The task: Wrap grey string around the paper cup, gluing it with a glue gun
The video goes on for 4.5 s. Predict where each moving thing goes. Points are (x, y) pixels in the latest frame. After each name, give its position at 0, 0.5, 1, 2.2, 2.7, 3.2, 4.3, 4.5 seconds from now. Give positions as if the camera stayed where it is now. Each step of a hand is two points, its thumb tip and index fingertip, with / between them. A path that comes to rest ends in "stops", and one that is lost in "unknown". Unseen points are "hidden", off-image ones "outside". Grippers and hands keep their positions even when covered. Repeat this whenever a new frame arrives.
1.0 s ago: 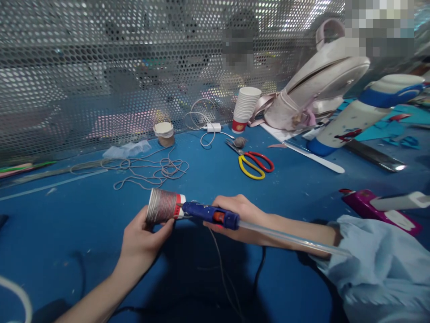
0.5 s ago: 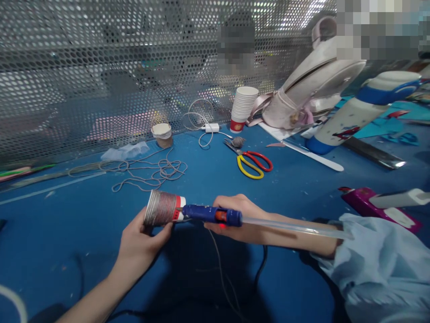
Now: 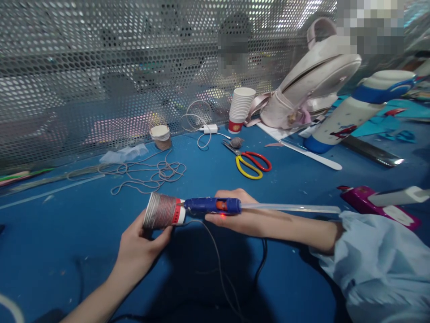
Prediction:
blue hot glue gun: (214, 206) (214, 205) (215, 182) (211, 179) stops
grey string: (218, 256) (218, 256) (218, 256) (218, 253) (224, 260) (225, 260) (227, 257) (227, 256)
left hand: (171, 223)/(167, 212) (171, 222)/(167, 213) (172, 222)/(166, 216) (169, 218)/(162, 215) (178, 229)/(169, 220) (178, 226)/(169, 219) (176, 230)/(169, 223) (176, 229)/(169, 222)
right hand: (206, 218)/(220, 217) (207, 218)/(221, 217) (206, 192)/(212, 200) (183, 225)/(186, 223) (181, 216)/(182, 223) (183, 211)/(184, 217) (186, 206)/(186, 211) (186, 206)/(186, 210)

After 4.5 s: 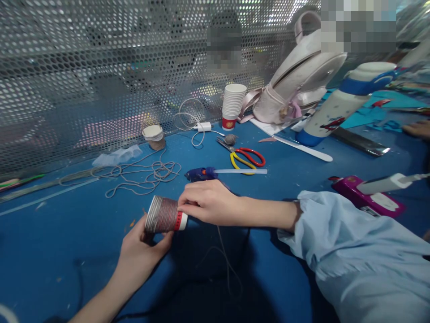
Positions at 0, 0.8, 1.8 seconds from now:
right hand: (182, 205)/(182, 209) (183, 205)/(182, 208) (179, 217)/(168, 197)

